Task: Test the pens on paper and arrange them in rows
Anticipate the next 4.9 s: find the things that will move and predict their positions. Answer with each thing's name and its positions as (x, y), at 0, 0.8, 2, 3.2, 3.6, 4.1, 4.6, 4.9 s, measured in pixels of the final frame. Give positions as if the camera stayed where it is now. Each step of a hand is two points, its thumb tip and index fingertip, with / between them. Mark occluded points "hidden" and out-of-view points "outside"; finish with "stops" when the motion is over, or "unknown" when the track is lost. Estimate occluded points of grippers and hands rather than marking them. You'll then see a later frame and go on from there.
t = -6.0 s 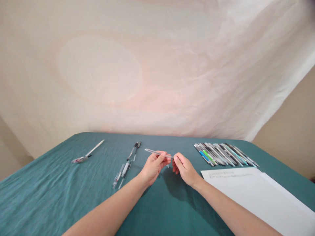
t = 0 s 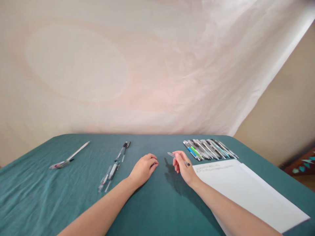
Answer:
clear pen: (178, 159) (179, 161) (239, 174) (233, 180) (242, 171) (174, 169) (167, 170) (166, 170)
left hand: (157, 165)/(160, 166) (156, 164)/(156, 159) (158, 163)/(158, 160) (158, 163)/(158, 160) (158, 162)/(158, 159) (152, 156)/(151, 155) stops
right hand: (177, 156)/(174, 156) (177, 160)/(172, 159) (230, 172)/(229, 173) (225, 178)/(218, 175) (231, 168)/(224, 166) (168, 169)/(163, 168) (166, 172)/(163, 169) (165, 173)/(161, 171)

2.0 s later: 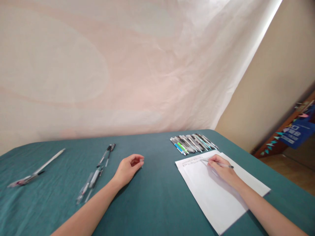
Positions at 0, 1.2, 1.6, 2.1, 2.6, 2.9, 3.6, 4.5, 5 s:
clear pen: (218, 163) (212, 169) (219, 161) (157, 167) (152, 170) (151, 170) (150, 170) (151, 174) (147, 171)
left hand: (143, 163)/(144, 160) (143, 163)/(144, 160) (143, 163)/(143, 159) (137, 157)/(135, 157) (134, 156)/(134, 157) (134, 157)/(134, 158) (137, 157)/(138, 157) (143, 164)/(141, 154) (140, 160)/(137, 152)
right hand: (210, 163)/(209, 163) (206, 168)/(200, 167) (211, 159)/(205, 158) (151, 169)/(147, 169) (150, 172)/(147, 169) (149, 173)/(146, 171) (147, 174)/(140, 172) (149, 176)/(144, 181) (144, 177)/(139, 175)

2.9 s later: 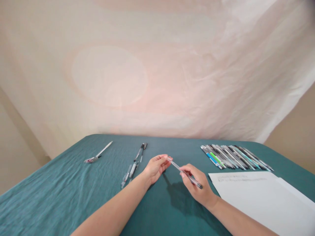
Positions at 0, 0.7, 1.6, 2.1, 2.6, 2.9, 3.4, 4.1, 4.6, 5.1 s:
clear pen: (186, 173) (185, 173) (186, 177) (182, 173) (175, 160) (191, 152) (204, 153) stops
clear pen cap: (169, 159) (173, 160) (175, 160) (172, 156) (166, 152) (183, 144) (198, 147) stops
left hand: (168, 157)/(167, 157) (171, 157)/(171, 157) (179, 166)/(175, 155) (174, 161)/(170, 153) (169, 157)/(164, 148) (170, 158)/(166, 151) (172, 160)/(172, 158) (169, 160)/(170, 158) (142, 146)/(142, 142) (149, 148)/(152, 146)
right hand: (184, 176)/(180, 173) (183, 176)/(175, 173) (184, 179)/(179, 182) (179, 179)/(174, 175) (186, 170)/(183, 169) (200, 160)/(199, 163) (211, 162)/(213, 165) (206, 162)/(209, 161) (197, 163)/(197, 165) (196, 164)/(196, 166)

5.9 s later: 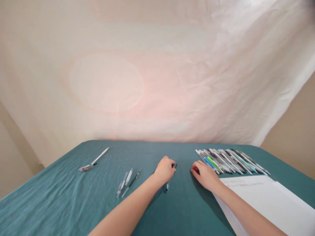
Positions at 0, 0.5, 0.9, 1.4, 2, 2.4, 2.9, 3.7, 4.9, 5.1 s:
pen barrel with black grip: (168, 182) (172, 181) (169, 177) (166, 172) (164, 168) (168, 174) (169, 173) (170, 174) (168, 166) (168, 167)
thin ink refill: hidden (173, 185) (174, 183) (173, 180) (175, 171) (190, 154) (190, 154) (189, 154) hidden hidden
black pen cap: (175, 165) (178, 168) hidden hidden hidden (182, 171) stops
left hand: (174, 169)/(177, 167) (177, 173)/(179, 166) (175, 170)/(173, 160) (171, 163)/(170, 159) (169, 161)/(170, 159) (175, 166)/(177, 163) (176, 167)/(178, 164) (177, 169)/(180, 165) (170, 161)/(173, 157) (171, 161)/(174, 158)
right hand: (194, 170)/(194, 172) (186, 175)/(178, 168) (185, 179)/(176, 171) (181, 181)/(176, 179) (179, 172)/(177, 173) (192, 157)/(188, 155) (191, 158)/(187, 156) (190, 159)/(185, 157) (176, 175)/(175, 174) (177, 175)/(178, 175)

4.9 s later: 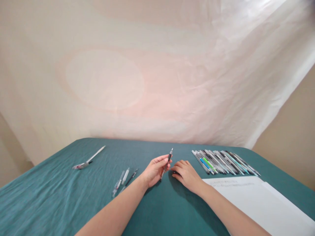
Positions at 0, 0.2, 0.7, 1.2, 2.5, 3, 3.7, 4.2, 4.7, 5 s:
pen barrel with black grip: (166, 165) (166, 166) (167, 171) (170, 173) (168, 171) (170, 173) (170, 173) (169, 173) (170, 172) (172, 168)
left hand: (168, 160)/(171, 157) (169, 161)/(172, 157) (172, 165)/(175, 163) (175, 169)/(178, 166) (173, 166)/(176, 163) (174, 168)/(177, 165) (175, 167)/(178, 166) (174, 167)/(177, 165) (177, 167)/(178, 165) (177, 166)/(177, 163)
right hand: (173, 175)/(172, 173) (173, 175)/(175, 174) (183, 161)/(181, 160) (185, 160)/(183, 158) (181, 163)/(177, 162) (180, 161)/(175, 161) (181, 162)/(176, 158) (181, 160)/(176, 159) stops

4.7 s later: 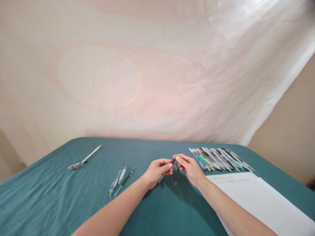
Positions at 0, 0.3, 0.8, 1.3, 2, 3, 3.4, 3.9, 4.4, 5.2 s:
pen barrel with black grip: (166, 170) (169, 166) (175, 173) (235, 161) (258, 176) (259, 176) (258, 177) (261, 176) (236, 173) (184, 171)
left hand: (173, 165)/(175, 163) (174, 164)/(174, 161) (175, 164)/(173, 159) (179, 176)/(182, 172) (181, 181)/(183, 168) (181, 180)/(182, 169) (180, 180)/(182, 168) (180, 180)/(182, 168) (174, 174)/(176, 170) (169, 165)/(168, 159)
right hand: (178, 158)/(174, 157) (179, 157)/(174, 158) (177, 166)/(171, 163) (222, 159)/(217, 155) (243, 173)/(244, 178) (244, 174)/(245, 179) (245, 174)/(246, 179) (246, 174)/(247, 178) (224, 167)/(217, 167) (176, 167)/(176, 163)

